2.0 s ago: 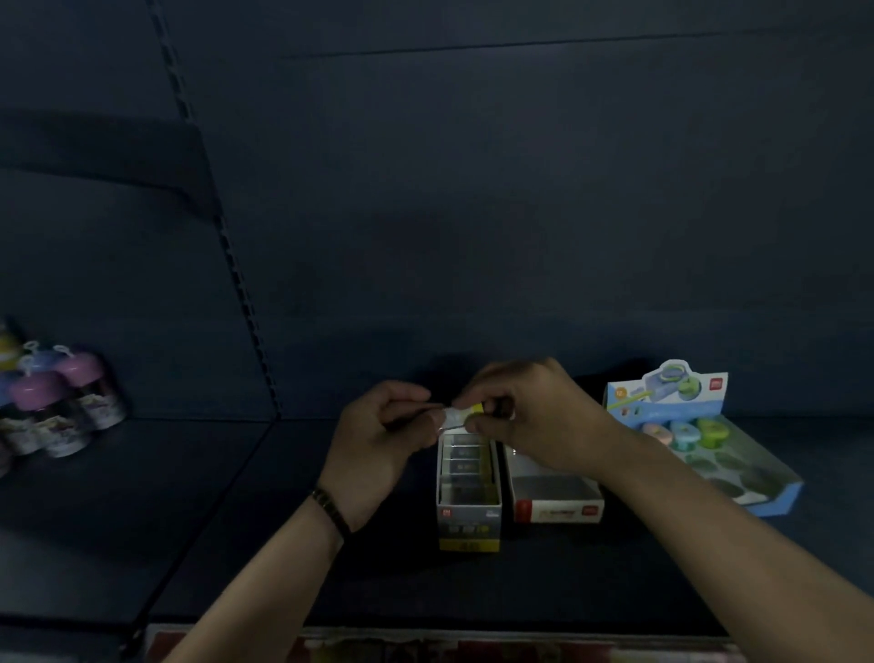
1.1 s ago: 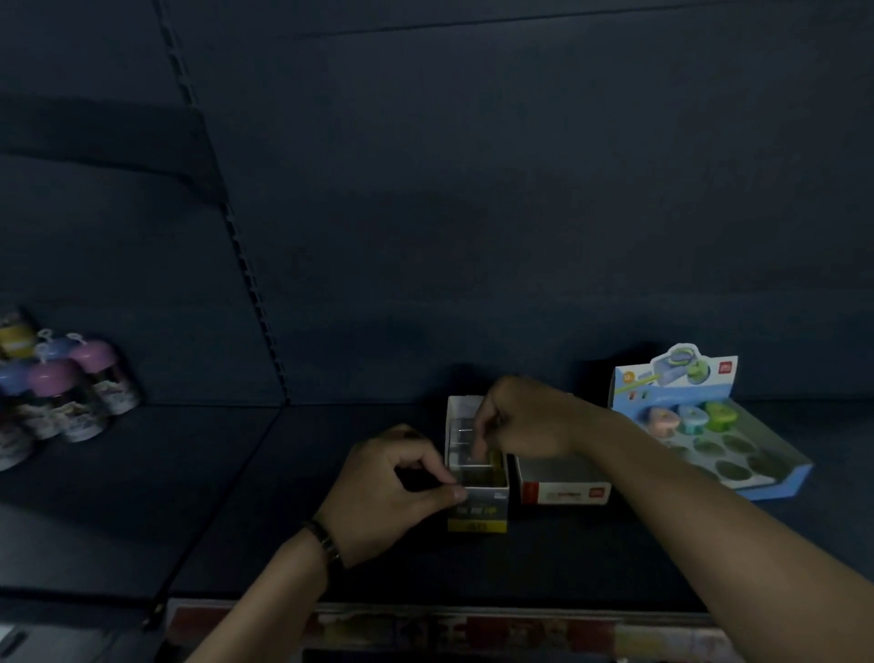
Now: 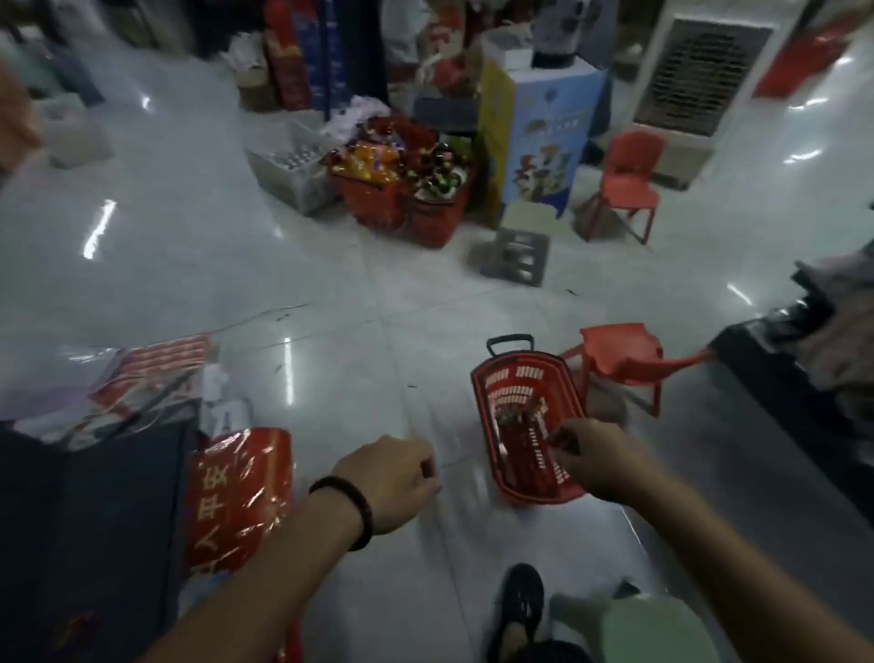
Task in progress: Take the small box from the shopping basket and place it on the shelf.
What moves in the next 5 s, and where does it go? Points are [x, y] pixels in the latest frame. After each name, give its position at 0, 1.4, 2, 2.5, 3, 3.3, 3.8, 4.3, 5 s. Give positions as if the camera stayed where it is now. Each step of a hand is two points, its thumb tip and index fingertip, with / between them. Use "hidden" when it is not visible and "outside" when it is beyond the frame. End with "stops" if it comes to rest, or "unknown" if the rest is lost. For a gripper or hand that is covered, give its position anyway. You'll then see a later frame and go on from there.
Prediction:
small gray and yellow eraser box: hidden hidden hidden [533, 371] [531, 238] [483, 195] [17, 337] hidden hidden
small gray and yellow eraser box: hidden hidden hidden [528, 370] [519, 242] [466, 209] outside hidden hidden
small gray and yellow eraser box: hidden hidden hidden [524, 370] [512, 241] [455, 211] outside hidden hidden
left hand: [442, 478]/[430, 483] [536, 390]/[540, 401] [537, 399]/[537, 411] [532, 373]/[536, 372] [523, 240]/[529, 244] [472, 216]/[476, 215] outside unknown
right hand: [554, 453]/[547, 448] [559, 374]/[566, 373] [558, 374]/[566, 373] [557, 361]/[558, 361] [534, 233]/[535, 241] [481, 205]/[484, 187] [33, 354]/[32, 314] unknown

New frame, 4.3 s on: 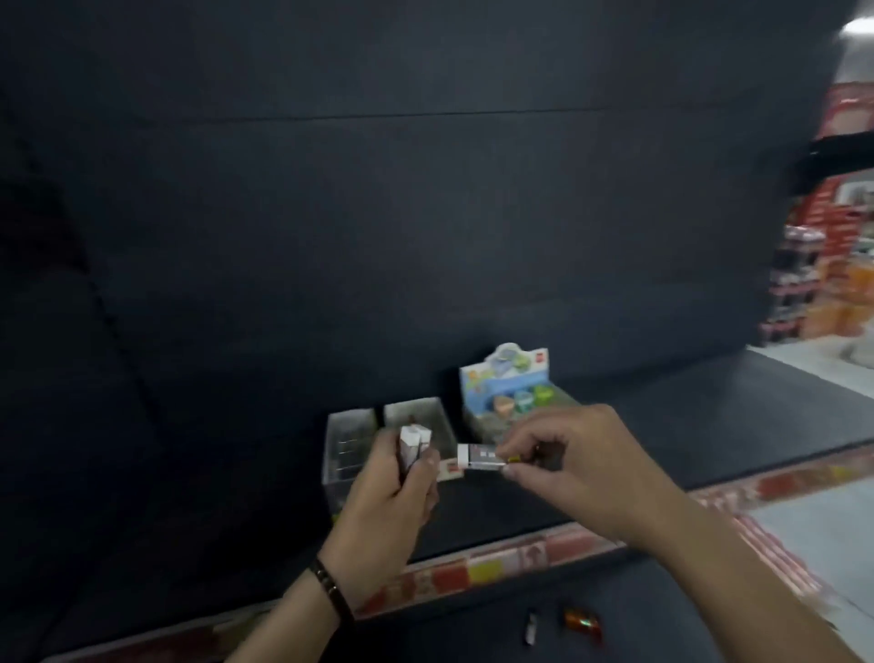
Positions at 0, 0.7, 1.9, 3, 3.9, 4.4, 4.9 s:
small gray and yellow eraser box: [485, 457] [340, 428] hidden hidden hidden hidden hidden
small gray and yellow eraser box: [422, 440] [294, 431] [345, 391] hidden hidden hidden hidden
small gray and yellow eraser box: [408, 446] [280, 437] [284, 408] [311, 402] [344, 432] hidden hidden
left hand: [428, 450]/[420, 462] [291, 438]/[296, 445] [296, 411]/[302, 404] [306, 416]/[309, 397] [328, 447]/[310, 425] [326, 432]/[321, 421] outside/[745, 654]
right hand: [508, 475]/[507, 467] [357, 439]/[358, 437] [352, 394]/[337, 387] [347, 392]/[331, 394] [347, 425]/[347, 425] [378, 397]/[351, 401] outside

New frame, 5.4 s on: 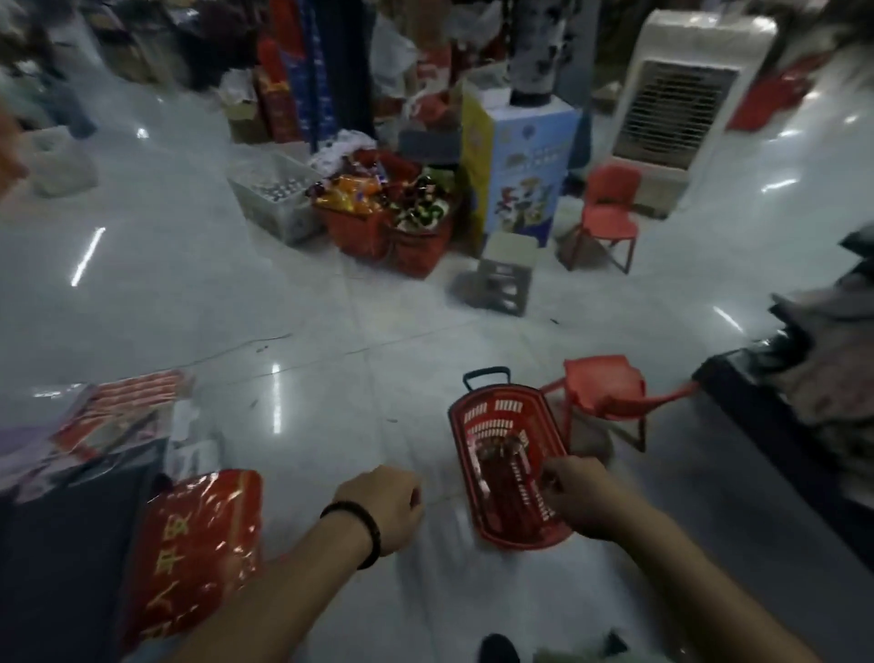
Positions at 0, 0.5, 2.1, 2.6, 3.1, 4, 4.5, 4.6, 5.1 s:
small gray and yellow eraser box: hidden hidden hidden hidden [516, 411] [404, 277] outside outside hidden
small gray and yellow eraser box: hidden hidden hidden hidden [509, 409] [366, 282] outside hidden hidden
small gray and yellow eraser box: hidden hidden hidden hidden [505, 412] [355, 289] outside hidden hidden
left hand: [426, 503]/[415, 511] [507, 428]/[501, 431] unknown
right hand: [544, 495]/[541, 501] [568, 418]/[568, 424] [535, 405]/[537, 406] [535, 407]/[538, 407] [536, 400]/[533, 400] [409, 277]/[398, 270] outside outside unknown

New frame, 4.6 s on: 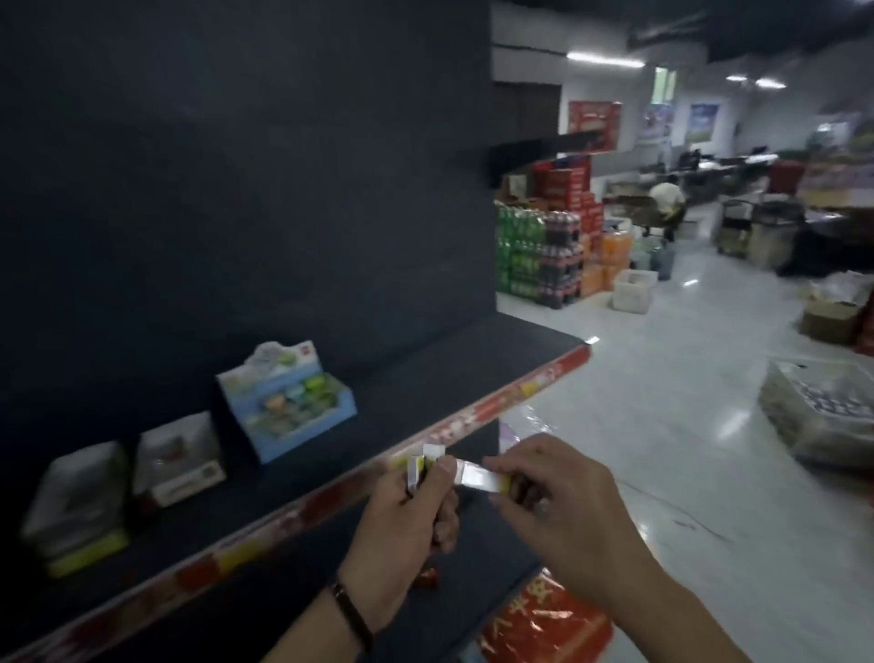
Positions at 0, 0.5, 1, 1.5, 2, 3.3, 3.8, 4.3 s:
small gray and yellow eraser box: [481, 478] [115, 445] [45, 500] hidden hidden hidden hidden hidden
small gray and yellow eraser box: [433, 457] [24, 476] outside outside outside hidden hidden hidden
small gray and yellow eraser box: [414, 473] outside outside outside outside [3, 468] [47, 495] hidden
left hand: [453, 461]/[451, 488] [36, 501]/[32, 500] outside outside outside outside [13, 530]/outside [10, 496]/outside
right hand: [490, 506]/[480, 474] [143, 448]/[138, 448] [69, 486]/[62, 493] [66, 488]/[43, 509] [3, 439]/[13, 443] [26, 466]/[2, 458] [60, 478]/[54, 484] [89, 439]/[62, 446]

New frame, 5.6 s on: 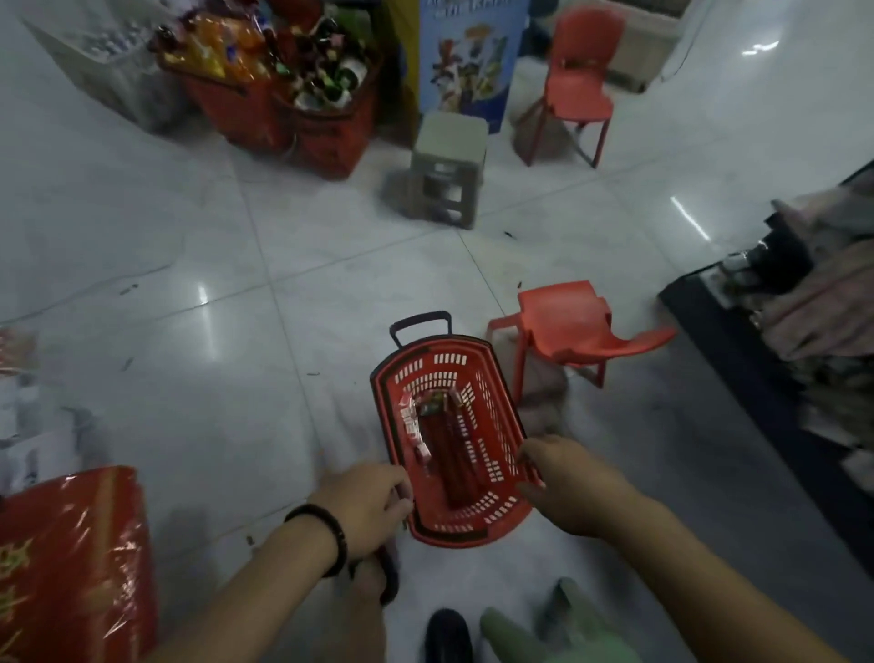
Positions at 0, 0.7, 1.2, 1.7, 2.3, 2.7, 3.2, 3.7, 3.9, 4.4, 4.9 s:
small gray and yellow eraser box: hidden hidden hidden [454, 389] [354, 200] outside hidden hidden hidden hidden hidden
small gray and yellow eraser box: hidden hidden hidden [451, 387] [318, 219] hidden hidden hidden hidden hidden hidden
left hand: [411, 497]/[409, 505] [462, 401]/[465, 411] [462, 395]/[460, 400] [451, 387]/[460, 390] [331, 226]/[348, 239] outside unknown
right hand: [508, 481]/[513, 466] [485, 371]/[488, 373] [481, 374]/[483, 375] [478, 366]/[476, 367] [356, 210]/[351, 219] outside unknown

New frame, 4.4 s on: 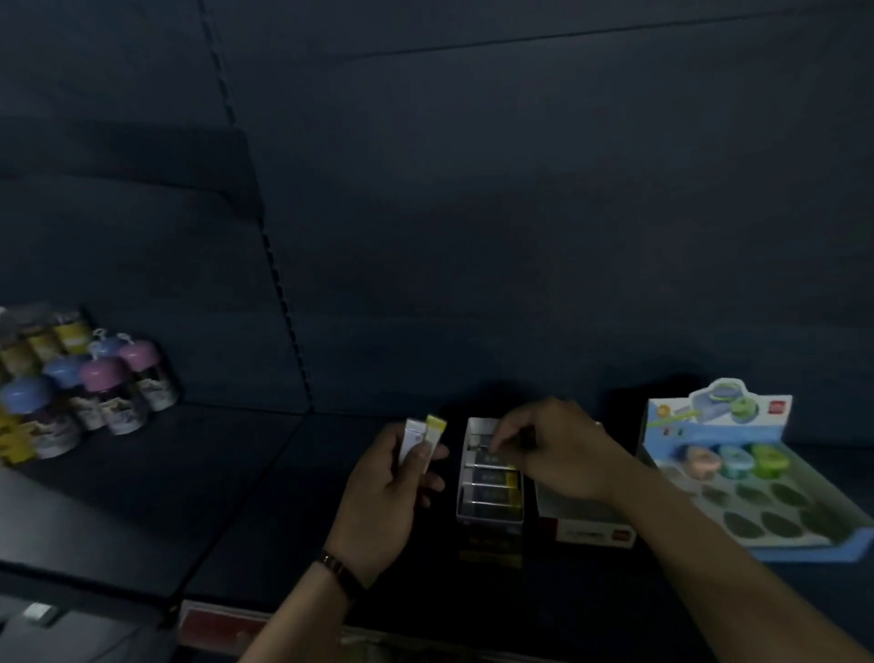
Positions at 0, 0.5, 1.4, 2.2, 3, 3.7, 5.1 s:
small gray and yellow eraser box: [432, 436] [461, 399] [485, 416] [487, 447] [487, 447] hidden hidden
small gray and yellow eraser box: [412, 440] [439, 398] [433, 431] [454, 410] [493, 395] [488, 447] hidden
left hand: [421, 444]/[434, 434] [447, 400]/[456, 399] [439, 430]/[441, 423] [445, 430]/[450, 402] [467, 450]/[463, 444] [469, 484]/[459, 456] unknown
right hand: [503, 448]/[491, 456] [488, 413]/[489, 399] [493, 415]/[505, 408] [499, 403]/[487, 390] [497, 407]/[502, 396] [508, 430]/[483, 434] unknown

